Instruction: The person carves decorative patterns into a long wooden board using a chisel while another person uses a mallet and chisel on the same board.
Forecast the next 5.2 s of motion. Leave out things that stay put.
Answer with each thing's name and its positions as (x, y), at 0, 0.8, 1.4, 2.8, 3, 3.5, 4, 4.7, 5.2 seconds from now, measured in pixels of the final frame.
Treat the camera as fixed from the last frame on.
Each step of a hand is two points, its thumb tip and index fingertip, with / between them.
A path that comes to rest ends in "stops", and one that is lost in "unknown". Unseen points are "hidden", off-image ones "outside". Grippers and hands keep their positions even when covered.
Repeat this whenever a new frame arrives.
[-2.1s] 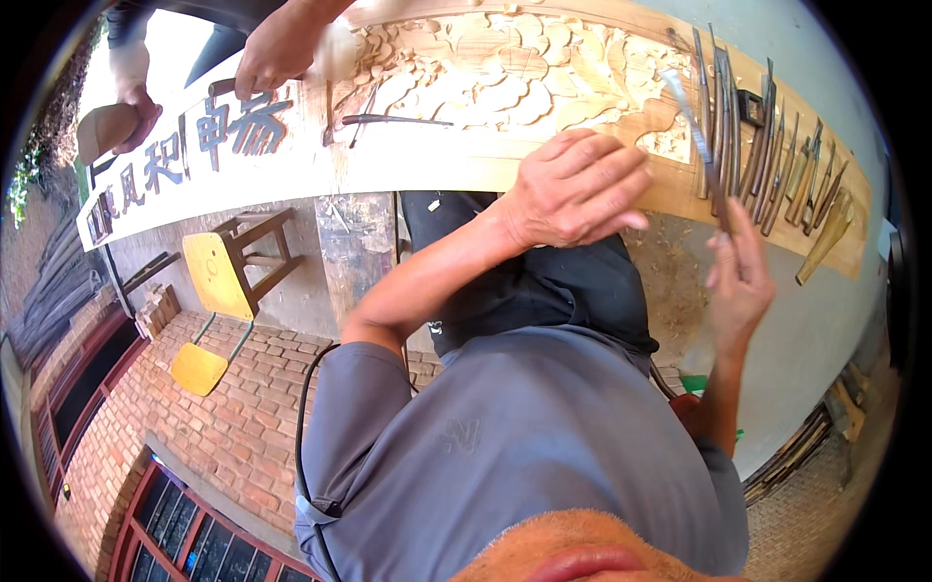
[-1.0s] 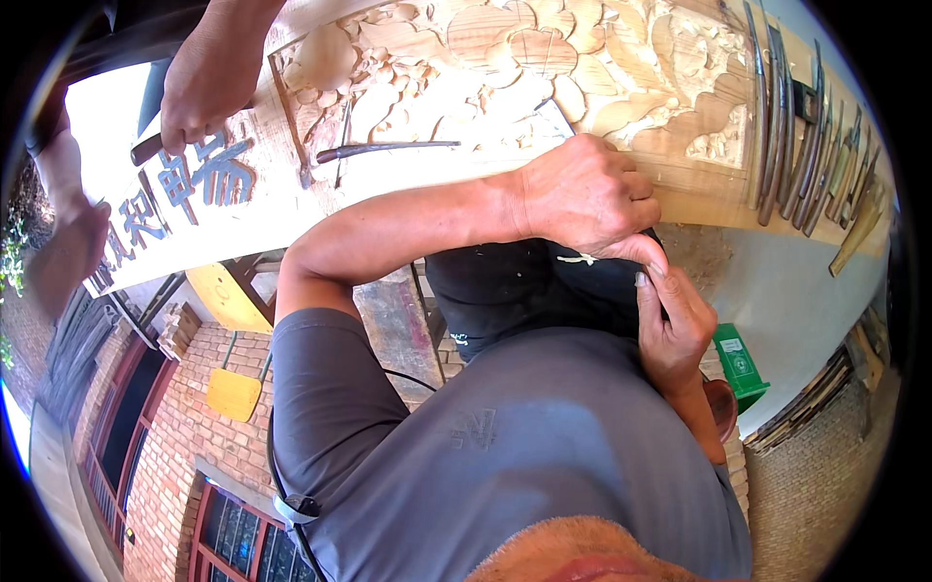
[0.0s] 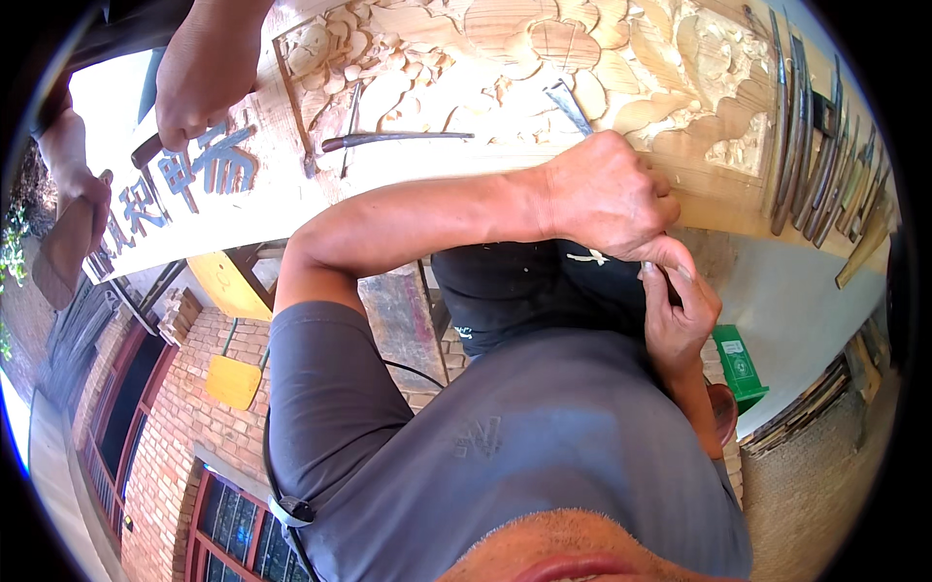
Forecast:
wide-bladed chisel with brown wooden handle: (613, 182) (620, 166) (631, 199) (631, 196) (632, 195) (630, 188) (625, 181) (630, 187) (617, 174)
left hand: (670, 279)/(632, 215) (689, 255)/(640, 199) (655, 300)/(652, 240) (659, 299)/(644, 235) (658, 304)/(643, 238) (662, 295)/(646, 235) (668, 287)/(641, 222) (663, 295)/(653, 229) (670, 278)/(642, 212)
right hand: (651, 266)/(652, 254) (657, 246)/(659, 247) (662, 278)/(665, 243) (651, 275)/(662, 242) (650, 276)/(662, 240) (654, 272)/(663, 237) (648, 269)/(658, 233) (660, 273)/(669, 235) (648, 257)/(655, 221)

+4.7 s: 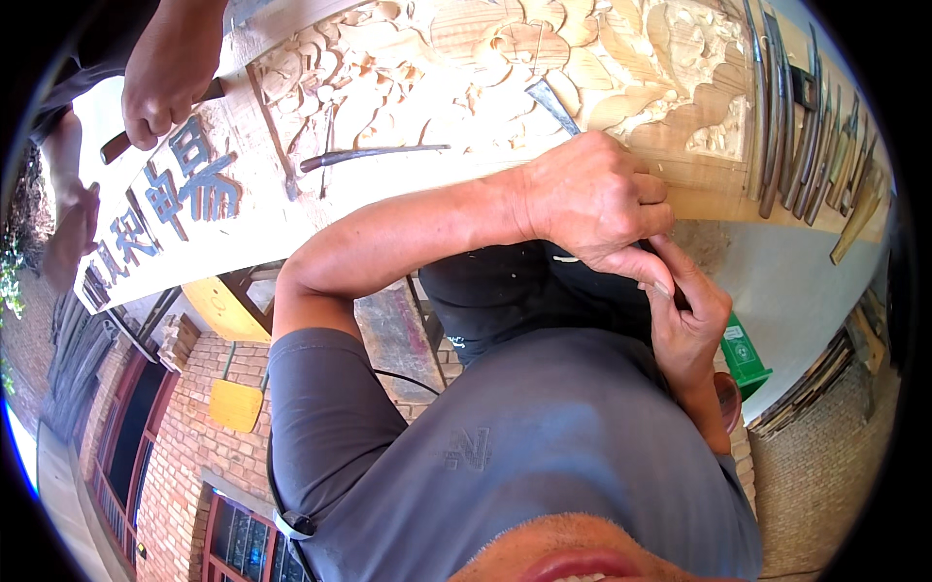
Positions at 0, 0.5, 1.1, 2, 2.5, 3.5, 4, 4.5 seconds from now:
wide-bladed chisel with brown wooden handle: (610, 182) (597, 170) (602, 174) (602, 151) (617, 191) (587, 200) (586, 193) (579, 179)
left hand: (653, 288)/(637, 223) (659, 270)/(625, 206) (655, 285)/(633, 216) (686, 257)/(638, 193) (645, 318)/(671, 243) (644, 302)/(612, 243) (652, 300)/(611, 231) (668, 272)/(610, 217)
right hand: (648, 266)/(654, 226) (635, 250)/(639, 213) (645, 256)/(650, 218) (657, 229)/(658, 194) (656, 270)/(661, 248) (622, 286)/(614, 279) (614, 276)/(614, 272) (612, 269)/(609, 258)

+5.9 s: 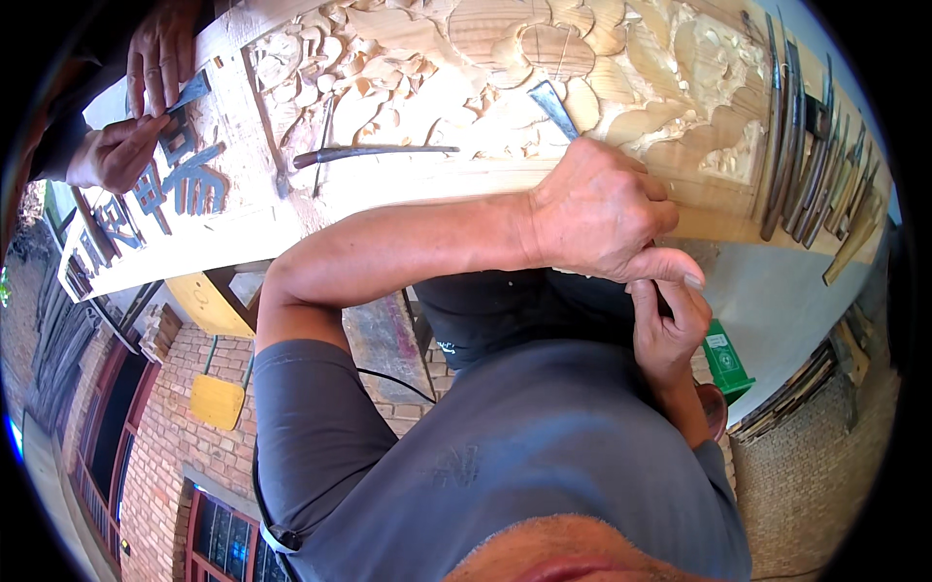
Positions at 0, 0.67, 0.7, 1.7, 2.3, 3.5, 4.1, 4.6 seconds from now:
wide-bladed chisel with brown wooden handle: (603, 183) (616, 199) (616, 199) (604, 172) (801, 196) (627, 245) (564, 225) (562, 219)
left hand: (677, 288)/(630, 229) (661, 322)/(638, 251) (662, 321)/(639, 251) (680, 280)/(638, 226) (638, 262)/(659, 244) (624, 332)/(672, 276) (602, 320)/(578, 265) (613, 324)/(581, 262)
right hand: (635, 272)/(638, 256) (647, 293)/(655, 256) (648, 291)/(656, 255) (644, 253)/(647, 240) (785, 287)/(803, 256) (644, 310)/(647, 284) (575, 306)/(565, 322) (566, 293)/(555, 323)

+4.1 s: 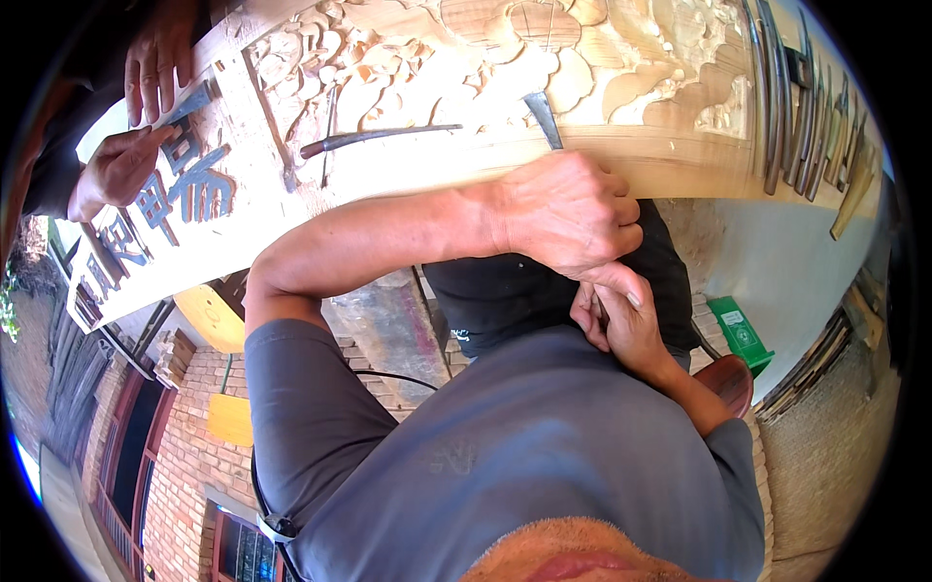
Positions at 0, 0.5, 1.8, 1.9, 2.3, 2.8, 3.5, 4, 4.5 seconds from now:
wide-bladed chisel with brown wooden handle: (574, 198) (571, 192) (572, 189) (571, 187) (561, 164) (586, 187) (587, 184) (589, 182) (584, 175)
left hand: (623, 288)/(593, 234) (634, 290)/(595, 231) (642, 274)/(592, 224) (643, 279)/(591, 225) (657, 252)/(592, 211) (649, 256)/(606, 217) (653, 253)/(611, 210) (647, 249)/(617, 207) (652, 243)/(617, 207)
right hand: (594, 278)/(585, 297) (583, 267)/(575, 299) (583, 267)/(578, 295) (583, 267)/(578, 296) (570, 250)/(565, 286) (600, 269)/(584, 272) (603, 262)/(587, 258) (606, 254)/(589, 255) (603, 251)/(585, 258)

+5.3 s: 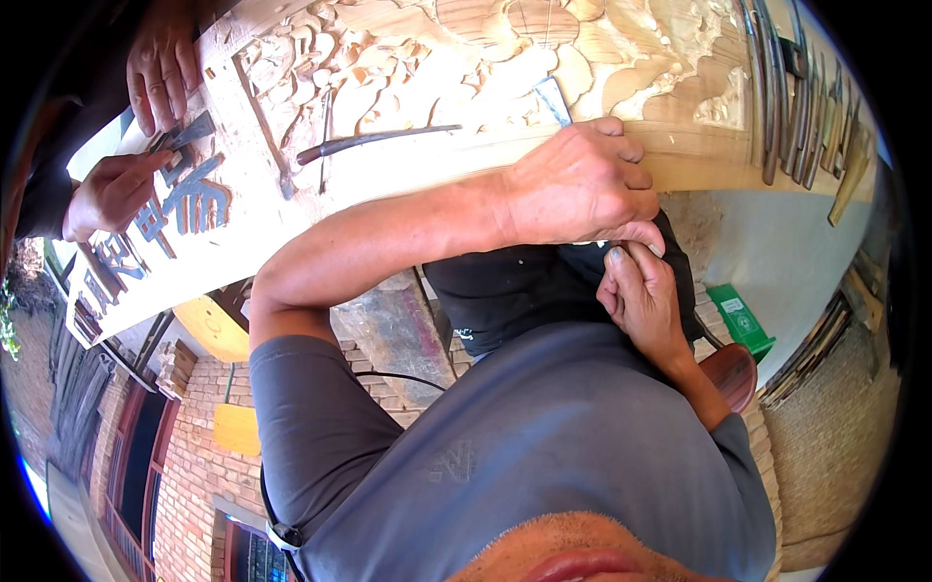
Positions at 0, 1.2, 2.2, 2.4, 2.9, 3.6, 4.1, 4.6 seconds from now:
wide-bladed chisel with brown wooden handle: (590, 175) (589, 176) (574, 176) (571, 171) (572, 162) (727, 142) (645, 192) (645, 237)
left hand: (649, 250)/(623, 210) (635, 265)/(612, 220) (655, 260)/(614, 209) (655, 253)/(614, 207) (649, 251)/(621, 207) (640, 256)/(613, 235) (666, 251)/(663, 234) (588, 267)/(589, 261)
right hand: (613, 248)/(608, 277) (609, 257)/(595, 271) (597, 250)/(586, 283) (597, 239)/(589, 277) (601, 249)/(594, 248) (701, 205)/(694, 236) (618, 269)/(627, 290) (624, 288)/(626, 300)

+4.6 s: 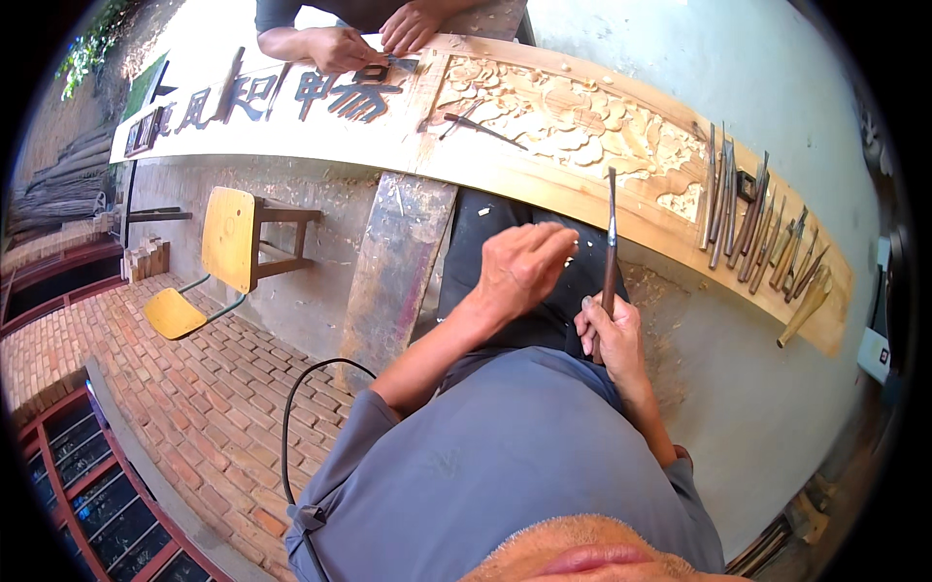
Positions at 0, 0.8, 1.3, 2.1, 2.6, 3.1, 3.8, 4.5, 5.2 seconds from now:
wide-bladed chisel with brown wooden handle: (610, 262) (625, 262) (619, 254) (766, 248) (767, 248) (716, 245) (595, 261) (574, 235) (550, 205)
long narrow chisel with dark handle: (485, 131) (478, 121) (447, 134) (461, 132) stops
left hand: (567, 247)/(570, 233) (470, 132)/(473, 128) (451, 129)/(445, 128) (448, 130)/(439, 120) (545, 217)/(549, 202) (581, 245)/(580, 217) (597, 242)/(593, 258) (575, 214)/(580, 179) (521, 227)/(508, 201)
right hand: (586, 298)/(584, 318) (599, 297)/(600, 318) (594, 292)/(597, 312) (743, 282)/(744, 274) (770, 282)/(763, 280) (709, 286)/(699, 283) (600, 281)/(573, 297) (577, 260)/(556, 270) (531, 233)/(529, 244)

